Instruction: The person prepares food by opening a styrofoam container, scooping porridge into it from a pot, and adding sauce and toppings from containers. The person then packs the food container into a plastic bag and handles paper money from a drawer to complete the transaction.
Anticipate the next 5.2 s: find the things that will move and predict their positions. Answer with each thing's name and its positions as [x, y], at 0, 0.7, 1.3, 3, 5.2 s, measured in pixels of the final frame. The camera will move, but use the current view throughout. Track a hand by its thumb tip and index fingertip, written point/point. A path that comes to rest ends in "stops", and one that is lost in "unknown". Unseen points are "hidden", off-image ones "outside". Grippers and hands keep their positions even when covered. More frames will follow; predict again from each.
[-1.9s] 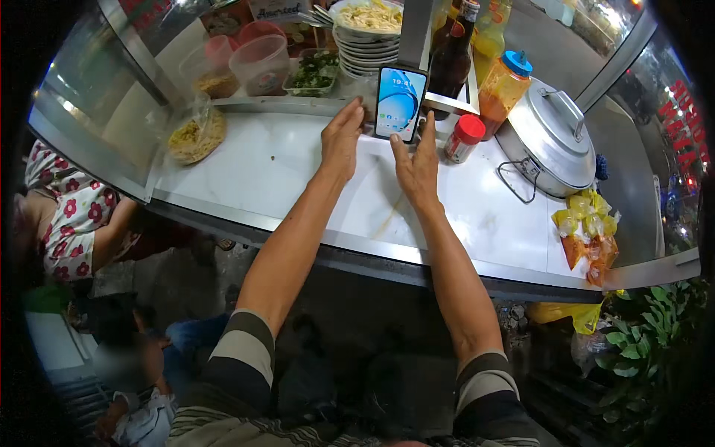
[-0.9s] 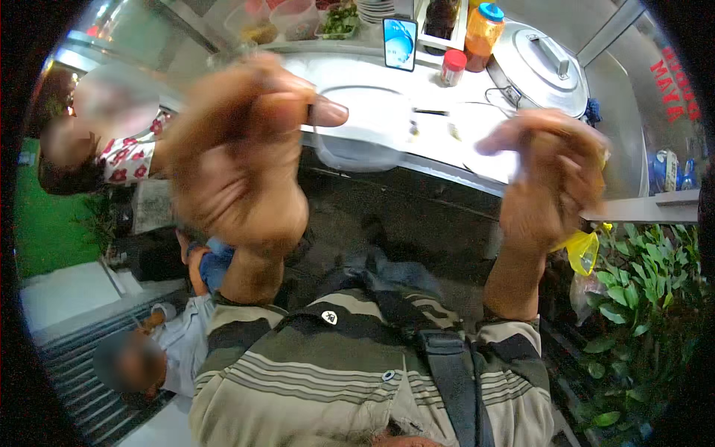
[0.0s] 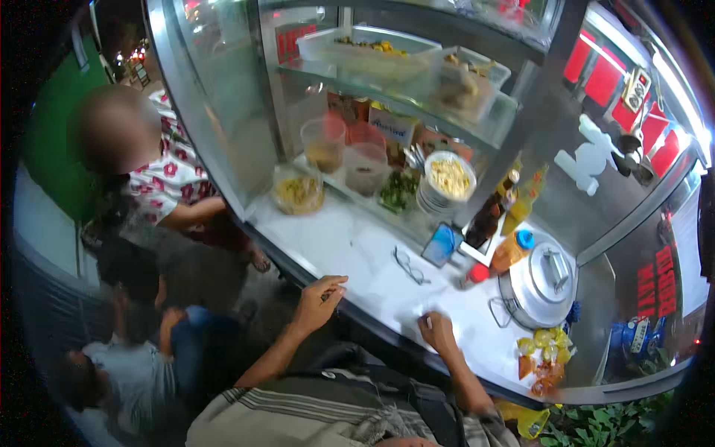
left hand: [340, 295]/[343, 283] [328, 131]/[334, 118] [304, 3]/outside [322, 32]/[317, 22] [474, 16]/outside
right hand: [417, 326]/[420, 325] [418, 347]/[418, 350] [375, 21]/[377, 16] [584, 123]/[593, 107] outside

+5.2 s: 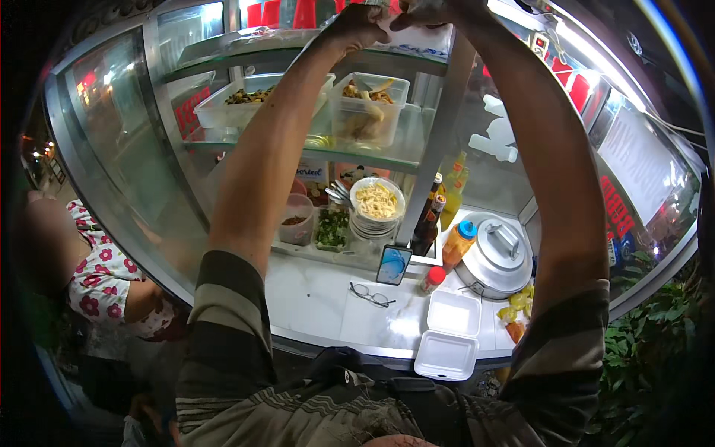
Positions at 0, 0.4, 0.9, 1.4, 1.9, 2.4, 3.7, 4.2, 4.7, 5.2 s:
clear plastic liner sheet: [393, 25] [407, 16] [452, 200] [452, 295] [442, 286] [443, 292] [446, 305] stops
round aluminium pot lid: [498, 246] [498, 246] [498, 246] [498, 246] [498, 246] [498, 246] [512, 171] [499, 174] [495, 177] [491, 184]
left hand: [391, 36]/[393, 16] [391, 31]/[387, 18] [397, 55]/[392, 41] [437, 300]/[436, 300] [423, 284]/[420, 280] [420, 290]/[415, 286] [428, 303]/[433, 278] [431, 301]/[437, 278] [434, 297]/[438, 275] [429, 294]/[432, 272]
right hand: [398, 12]/outside [406, 13]/outside [447, 239]/[443, 234] [471, 297]/[467, 294] [462, 284]/[461, 283] [465, 286]/[475, 279] [507, 186]/[516, 176] [496, 180]/[506, 162] [498, 179]/[509, 161] [467, 287]/[467, 281]

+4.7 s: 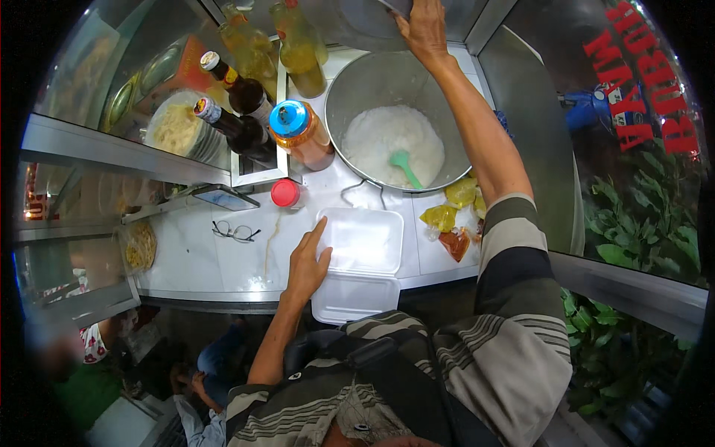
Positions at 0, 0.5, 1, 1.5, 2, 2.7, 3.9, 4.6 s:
round aluminium pot lid: [397, 11] [388, 25] stops
green plastic serving spoon: [406, 168] [400, 174] [392, 170] [377, 163] [359, 267] [374, 153] [374, 256] [370, 162]
right hand: [400, 16]/outside [400, 173]/[400, 162] [368, 143]/[369, 142] [398, 166]/[394, 166] [390, 273]/[392, 271] [394, 156]/[392, 155] [410, 254]/[411, 244] [384, 162]/[383, 164]

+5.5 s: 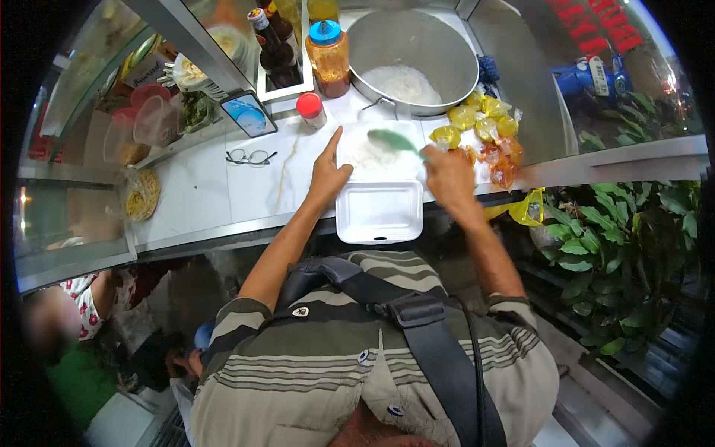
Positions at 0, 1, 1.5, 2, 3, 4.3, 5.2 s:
white styrofoam clamshell container: [380, 183] [380, 183] [380, 183] [379, 189] [331, 211] [328, 219] [332, 194]
round aluminium pot lid: outside outside outside outside [381, 31] [350, 63] [350, 63]
green plastic serving spoon: [400, 143] [410, 64] [411, 73] [405, 98] hidden hidden hidden
dark soy sauce bottle: [277, 58] [277, 58] [277, 58] [277, 58] [277, 58] [279, 59] [416, 165]
left hand: [350, 167]/[343, 128] [349, 166]/[341, 123] [348, 167]/[335, 127] [349, 175]/[338, 154] [302, 203]/[297, 183] [300, 218]/[294, 187] [304, 194]/[302, 166]
right hand: [435, 160]/[431, 152] [427, 83]/[418, 80] [426, 81]/[427, 81] [404, 25]/[407, 6] [369, 41]/[378, 27] [268, 50]/[293, 40] [377, 166]/[381, 155]

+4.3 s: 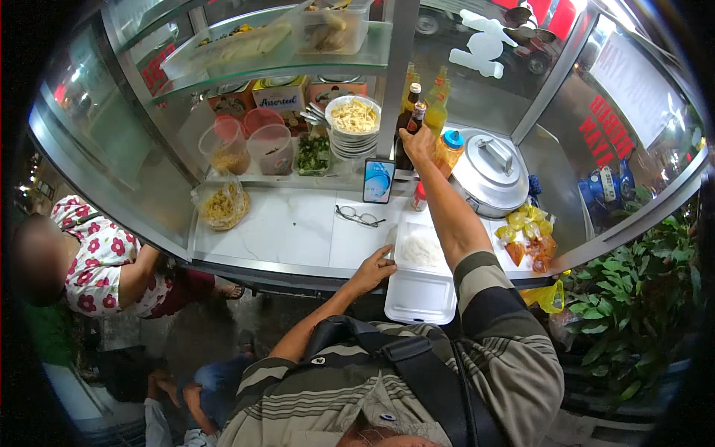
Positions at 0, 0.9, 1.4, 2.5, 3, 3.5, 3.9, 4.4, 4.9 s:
white styrofoam clamshell container: [422, 272] [427, 252] [430, 252] [362, 270] [310, 239] [311, 251] stops
dark soy sauce bottle: [410, 141] [498, 234] [497, 225] [404, 131] [420, 140] [413, 141] [413, 141] [413, 141] hidden
left hand: [396, 268]/[391, 245] [399, 251]/[396, 232] [400, 253]/[396, 234] [331, 270]/[332, 256] [284, 233]/[281, 228] [358, 171]/[351, 173] [340, 189]/[341, 186] [349, 211]/[349, 207] [362, 202]/[362, 201]
right hand: [401, 131]/[417, 131] [464, 237]/[465, 231] [462, 234]/[465, 227] [393, 120]/[407, 117] [419, 135]/[439, 125] [380, 205]/[380, 199] [347, 184]/[344, 182] [352, 156]/[340, 152] [346, 161]/[347, 149]

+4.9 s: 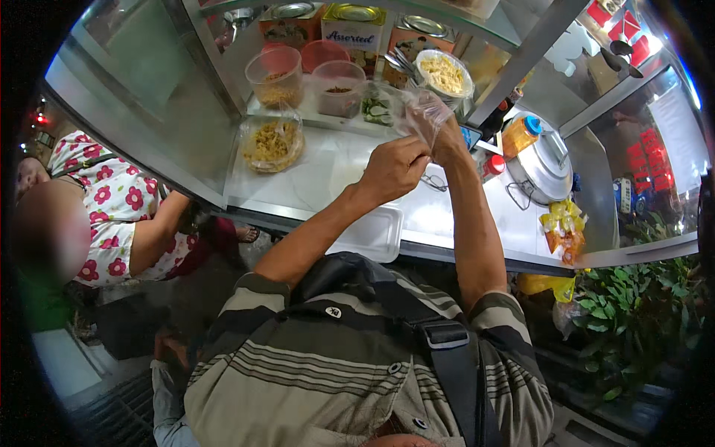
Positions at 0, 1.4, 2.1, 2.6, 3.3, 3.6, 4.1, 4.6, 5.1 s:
white styrofoam clamshell container: [366, 216] [369, 206] [357, 197] [359, 196] [375, 191] [362, 190] stops
left hand: [427, 157]/[426, 156] [324, 190]/[321, 183] [334, 188]/[335, 175] [335, 184]/[335, 172] [346, 182]/[347, 170] [342, 182]/[344, 172] [340, 185]/[340, 172] [337, 189]/[329, 173] [339, 188]/[333, 171]
right hand: [412, 105]/[410, 91] [451, 56]/[454, 57] [376, 160]/[375, 154] [393, 141]/[390, 138] [462, 52]/[464, 53] [442, 64]/[442, 59] [373, 164]/[366, 159] [334, 75]/[332, 72] [339, 76]/[337, 73]

